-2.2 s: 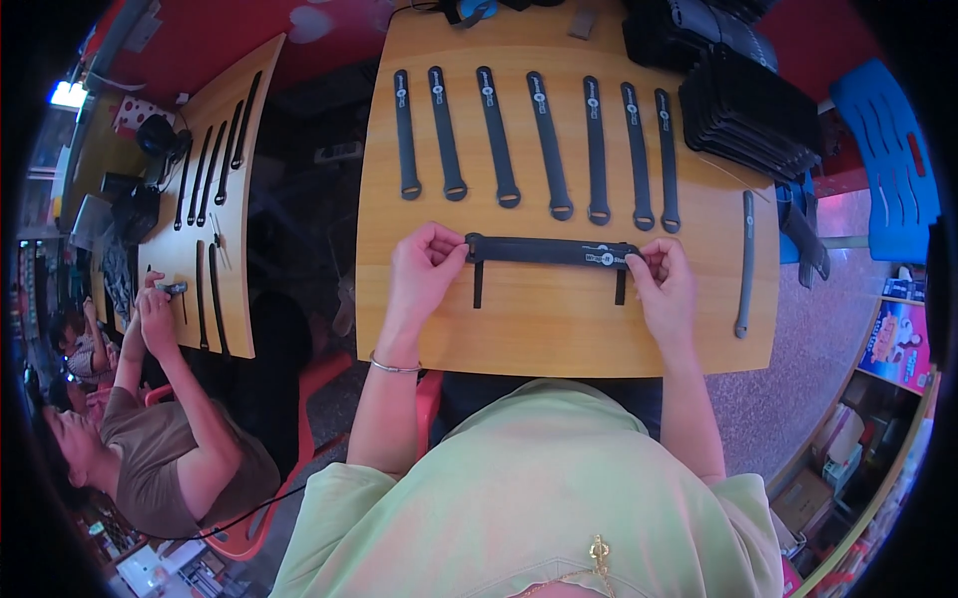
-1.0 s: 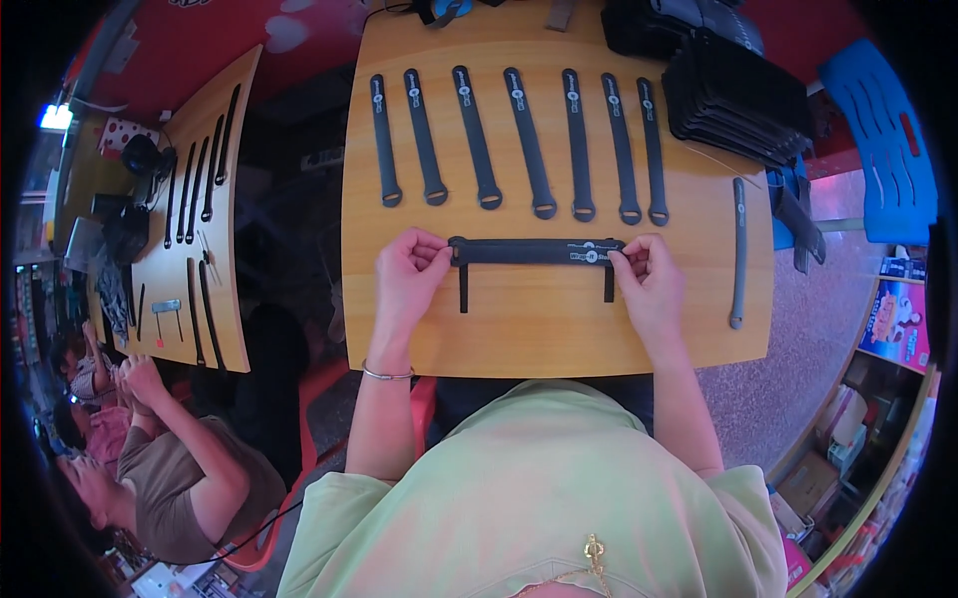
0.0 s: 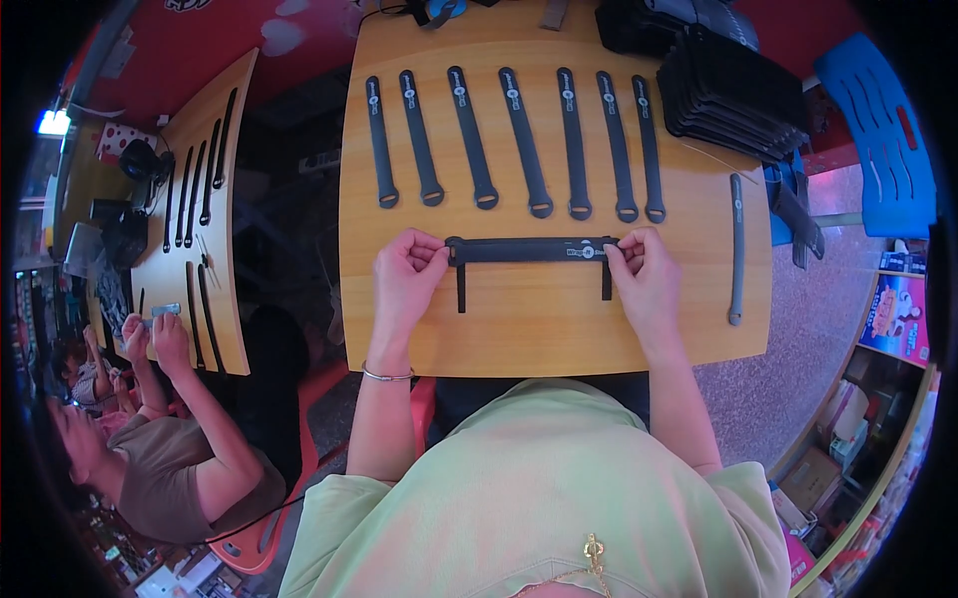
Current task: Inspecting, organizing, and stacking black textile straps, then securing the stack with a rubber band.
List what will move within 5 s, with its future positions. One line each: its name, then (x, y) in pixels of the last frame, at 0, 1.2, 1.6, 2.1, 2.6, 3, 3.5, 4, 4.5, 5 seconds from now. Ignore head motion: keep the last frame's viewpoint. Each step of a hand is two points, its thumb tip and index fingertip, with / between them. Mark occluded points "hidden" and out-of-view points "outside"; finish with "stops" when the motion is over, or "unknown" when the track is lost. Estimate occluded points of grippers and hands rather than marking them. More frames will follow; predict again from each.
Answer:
black strap with white logo: (738, 250) (738, 250) (747, 262) (655, 311) (546, 281) (534, 267) (532, 262) stops
left hand: (448, 248)/(445, 247) (569, 302)/(567, 264) (596, 316)/(596, 264) (574, 316)/(582, 287) (459, 275)/(461, 260) (449, 258)/(448, 253) stops
right hand: (614, 244)/(629, 245) (706, 230)/(715, 218) (741, 249)/(758, 238) (638, 285)/(636, 270) (624, 267)/(621, 257) (625, 256)/(623, 245) (623, 252)/(628, 245) unknown

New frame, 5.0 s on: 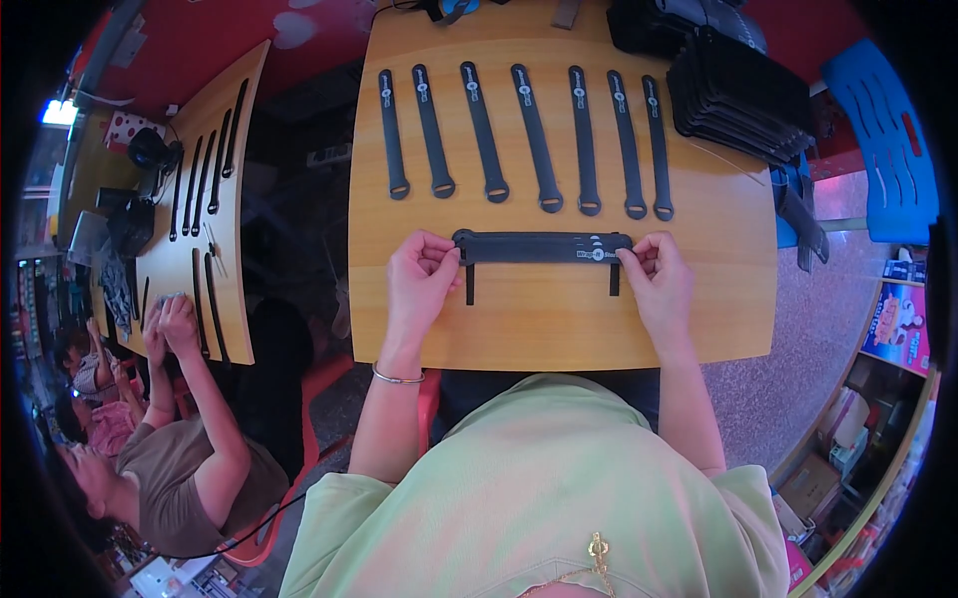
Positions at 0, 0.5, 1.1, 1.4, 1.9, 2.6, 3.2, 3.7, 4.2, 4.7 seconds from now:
black strap with white logo: (391, 135) (391, 135) (391, 135) (343, 155) (545, 211) (541, 266) stops
right hand: (626, 248)/(643, 249) (625, 248)/(643, 249) (632, 245)/(655, 236) (635, 243)/(650, 233) (584, 289)/(584, 244) (625, 263)/(621, 252) (624, 259)/(631, 249) stops

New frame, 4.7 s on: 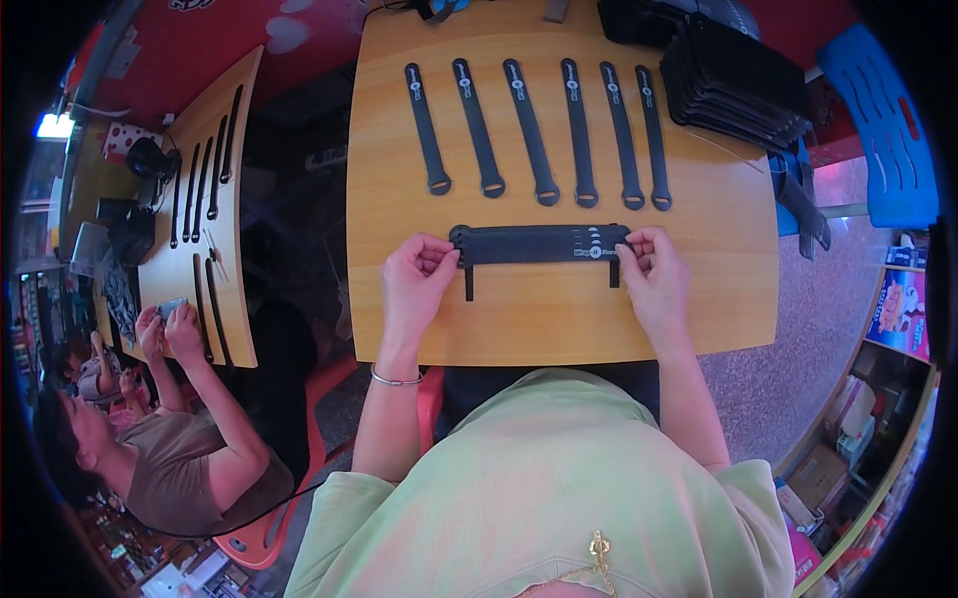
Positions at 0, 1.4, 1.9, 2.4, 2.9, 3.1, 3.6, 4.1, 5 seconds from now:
black strap with white logo: (425, 129) (425, 129) (352, 159) (480, 172) (551, 282) (544, 268) (541, 262) stops
left hand: (458, 249)/(453, 247) (430, 227)/(420, 221) (373, 184)/(348, 183) (411, 246)/(411, 234) (465, 282)/(470, 267) (457, 267)/(458, 257) (456, 257)/(453, 254) stops
right hand: (623, 245)/(636, 238) (634, 244)/(644, 230) (631, 247)/(640, 233) (576, 282)/(575, 233) (616, 272)/(616, 261) (625, 260)/(622, 249) (626, 258)/(633, 244) (623, 256)/(635, 248) (621, 251)/(637, 247)

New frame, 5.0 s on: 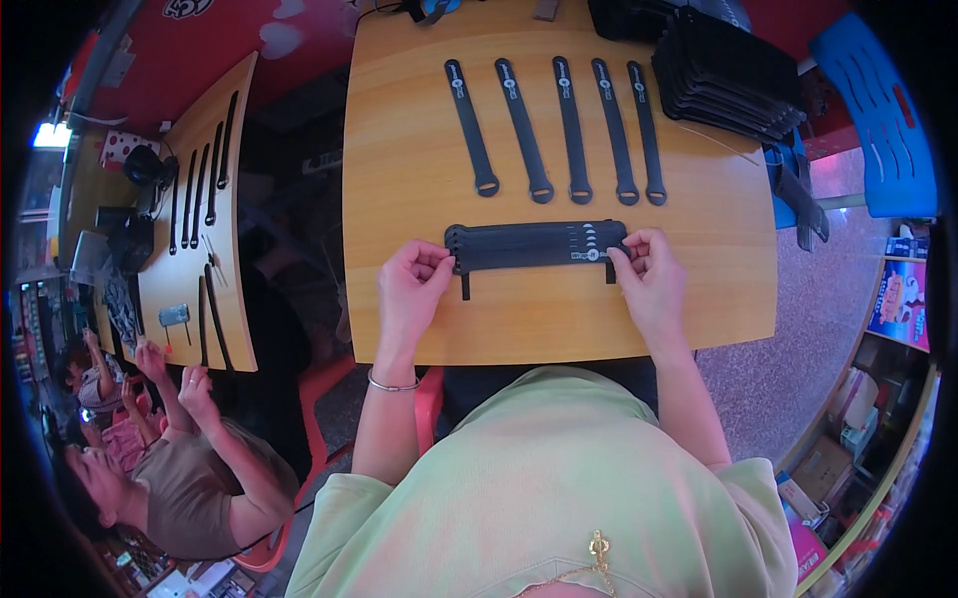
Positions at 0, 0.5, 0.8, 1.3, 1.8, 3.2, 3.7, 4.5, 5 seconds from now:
black strap with white logo: (470, 129) (470, 129) (470, 129) (470, 129) (468, 125) (542, 281) (538, 270) stops
left hand: (453, 257)/(449, 253) (453, 257)/(449, 254) (453, 258)/(449, 254) (451, 256)/(446, 254) (489, 165)/(471, 144) (469, 287)/(478, 271) (453, 269)/(455, 259) (455, 263)/(449, 265) (456, 264)/(449, 265)
right hand: (617, 247)/(632, 242) (615, 248)/(631, 245) (615, 248)/(632, 247) (625, 250)/(634, 242) (639, 245)/(646, 231) (612, 275)/(610, 261) (625, 261)/(623, 251) (622, 255)/(628, 246) (618, 255)/(628, 247)

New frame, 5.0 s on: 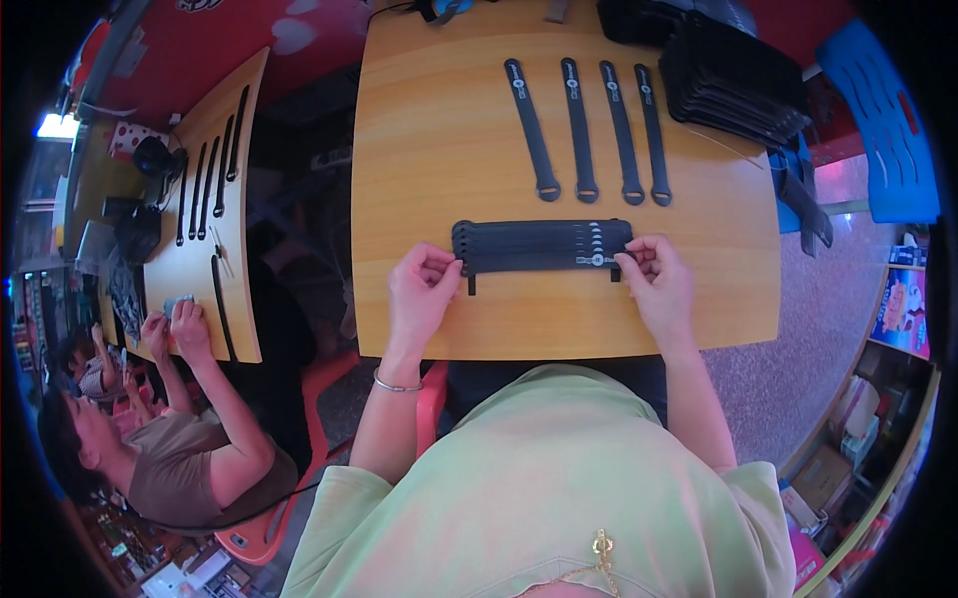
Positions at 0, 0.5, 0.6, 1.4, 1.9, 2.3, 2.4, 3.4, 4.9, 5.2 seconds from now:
black strap with white logo: (531, 129) (531, 129) (531, 129) (531, 129) (531, 129) (485, 116) (460, 132) (588, 286) (544, 267) (544, 268)
left hand: (463, 259)/(457, 261) (462, 260)/(455, 261) (462, 260)/(455, 261) (462, 260)/(455, 261) (491, 203)/(491, 193) (459, 166)/(451, 161) (424, 171)/(416, 167) (501, 286)/(507, 275) (462, 264)/(458, 261) (461, 263)/(456, 262)
right hand: (624, 254)/(634, 246) (623, 254)/(636, 251) (623, 253)/(635, 251) (625, 252)/(640, 245) (647, 249)/(652, 244) (637, 252)/(644, 247) (625, 259)/(628, 246) (614, 287)/(598, 235) (627, 262)/(631, 254) (628, 261)/(631, 255)

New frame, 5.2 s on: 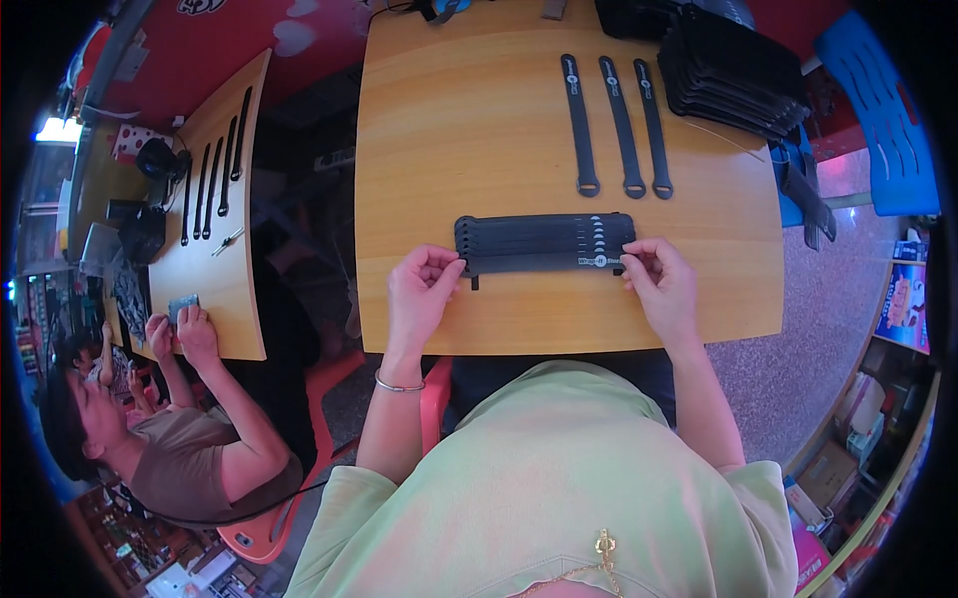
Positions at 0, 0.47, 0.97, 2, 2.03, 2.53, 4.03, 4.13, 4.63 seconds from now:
black strap with white logo: (581, 126) (581, 126) (581, 126) (581, 126) (581, 126) (581, 126) (582, 178) (595, 213) (552, 271)
left hand: (464, 258)/(459, 257) (465, 258)/(460, 257) (466, 258)/(460, 257) (464, 260)/(458, 258) (464, 260)/(458, 258) (463, 261)/(457, 257) (501, 249)/(492, 222) (502, 264)/(503, 241) (469, 274)/(473, 263)
right hand: (630, 254)/(633, 248) (631, 256)/(637, 250) (629, 255)/(643, 250) (625, 254)/(644, 253) (625, 254)/(645, 253) (628, 253)/(645, 247) (533, 213)/(526, 197) (559, 231)/(554, 216) (639, 264)/(634, 251)

